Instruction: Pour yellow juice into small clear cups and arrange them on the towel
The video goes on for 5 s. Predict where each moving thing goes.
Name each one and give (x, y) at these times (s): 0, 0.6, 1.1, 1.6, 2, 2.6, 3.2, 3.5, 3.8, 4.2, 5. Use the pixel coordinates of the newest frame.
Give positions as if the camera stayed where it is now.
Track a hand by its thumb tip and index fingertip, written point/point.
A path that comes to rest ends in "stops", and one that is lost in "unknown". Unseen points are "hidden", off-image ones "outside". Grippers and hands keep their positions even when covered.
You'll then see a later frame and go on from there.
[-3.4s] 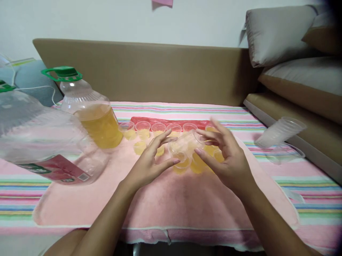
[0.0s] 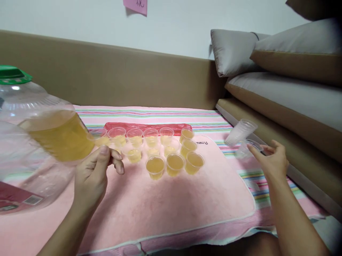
small clear plastic cup: (100, 139) (100, 139) (100, 139) (100, 139) (100, 139) (101, 142) (103, 107) (124, 109) (201, 139) (208, 133) (188, 140)
right hand: (246, 147)/(268, 142) (246, 149)/(266, 143) (261, 142)/(267, 140) (204, 136)/(201, 134) (111, 145)/(114, 139) (98, 147)/(95, 135) (95, 109)/(103, 86) (117, 112)/(125, 79) (199, 138)/(207, 109) (204, 131)/(213, 117) (185, 141)/(190, 125)

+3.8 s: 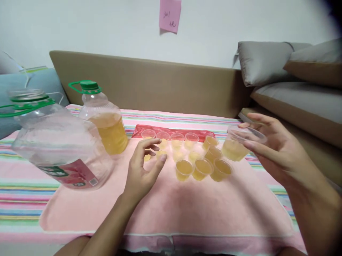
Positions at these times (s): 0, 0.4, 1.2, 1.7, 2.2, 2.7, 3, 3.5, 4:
small clear plastic cup: (239, 144) (241, 139) (216, 144) (215, 144) (213, 144) (212, 145) (211, 147) (212, 148) (211, 143)
left hand: (164, 155)/(160, 141) (165, 156)/(163, 144) (166, 157)/(167, 154) (184, 182)/(176, 162) (189, 179)/(172, 155) (191, 179)/(172, 154) (183, 162)/(174, 150) (208, 142)/(205, 127) (208, 149)/(209, 128)
right hand: (241, 143)/(249, 117) (240, 137)/(247, 124) (215, 145)/(219, 131) (211, 148)/(214, 133) (206, 150)/(208, 135) (205, 152)/(207, 137) (204, 152)/(205, 137) (203, 151)/(202, 136) (204, 149)/(201, 132)

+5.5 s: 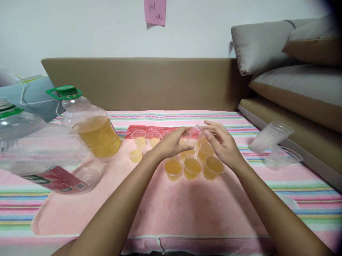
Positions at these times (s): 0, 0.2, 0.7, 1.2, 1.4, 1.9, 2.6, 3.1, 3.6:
right hand: (205, 132)/(202, 125) (205, 132)/(202, 125) (207, 132)/(203, 124) (206, 131)/(201, 123) (209, 130)/(201, 124) (207, 131)/(201, 123) (209, 130)/(200, 128) (206, 131)/(206, 121) (203, 136)/(205, 119)

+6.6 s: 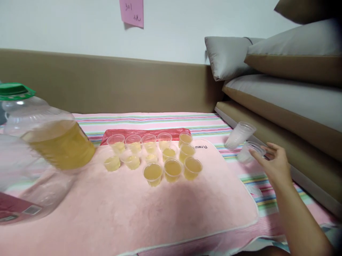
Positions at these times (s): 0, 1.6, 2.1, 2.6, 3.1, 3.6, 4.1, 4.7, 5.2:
small clear plastic cup: (111, 160) (108, 164) (97, 165) (154, 152) (187, 136) (197, 134) (187, 140) (186, 142) (186, 144)
right hand: (248, 151)/(266, 146) (239, 144)/(232, 144) (232, 141)/(216, 141) (148, 183)/(170, 142) (179, 147)/(194, 126) (194, 140)/(200, 126) (188, 148)/(191, 132) (187, 149)/(188, 134) (185, 150)/(185, 135)

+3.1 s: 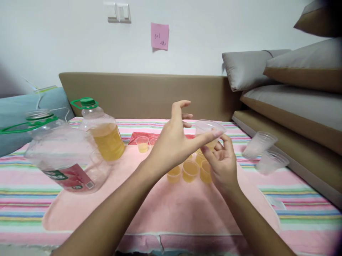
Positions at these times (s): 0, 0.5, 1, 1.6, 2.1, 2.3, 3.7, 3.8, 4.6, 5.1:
small clear plastic cup: (207, 137) (217, 139) (208, 145) (207, 147) (207, 148) (206, 148) (205, 149) (205, 149) (204, 147) (201, 147)
left hand: (215, 135)/(190, 106) (159, 148)/(154, 141) (154, 155)/(151, 149) (152, 156)/(151, 151) (148, 154)/(148, 149) stops
right hand: (201, 145)/(212, 130) (212, 143)/(217, 131) (205, 150)/(208, 136) (204, 151)/(205, 138) (202, 152)/(202, 139) (202, 153)/(202, 140) (201, 153)/(200, 141) (201, 153)/(200, 141) (200, 153)/(200, 141) (196, 153)/(197, 140)

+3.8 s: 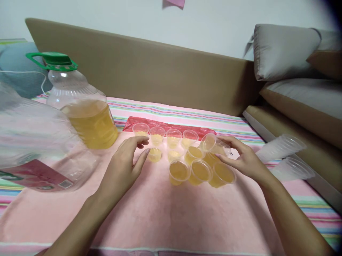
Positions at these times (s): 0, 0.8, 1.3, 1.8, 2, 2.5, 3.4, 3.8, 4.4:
small clear plastic cup: (215, 146) (213, 144) (210, 144) (199, 150) (194, 142) (191, 145) (186, 145) stops
left hand: (148, 150)/(148, 142) (148, 150)/(148, 142) (148, 150)/(148, 142) (160, 142)/(160, 133) (163, 141)/(163, 132) (165, 143)/(168, 135) (183, 158)/(182, 135) (178, 156)/(178, 136) (174, 151)/(175, 134)
right hand: (215, 154)/(215, 137) (215, 153)/(215, 137) (210, 153)/(211, 136) (198, 151)/(198, 133) (195, 151)/(194, 134) (194, 150)/(190, 134) (193, 151)/(185, 135) (190, 150)/(184, 136) (189, 149)/(185, 135)

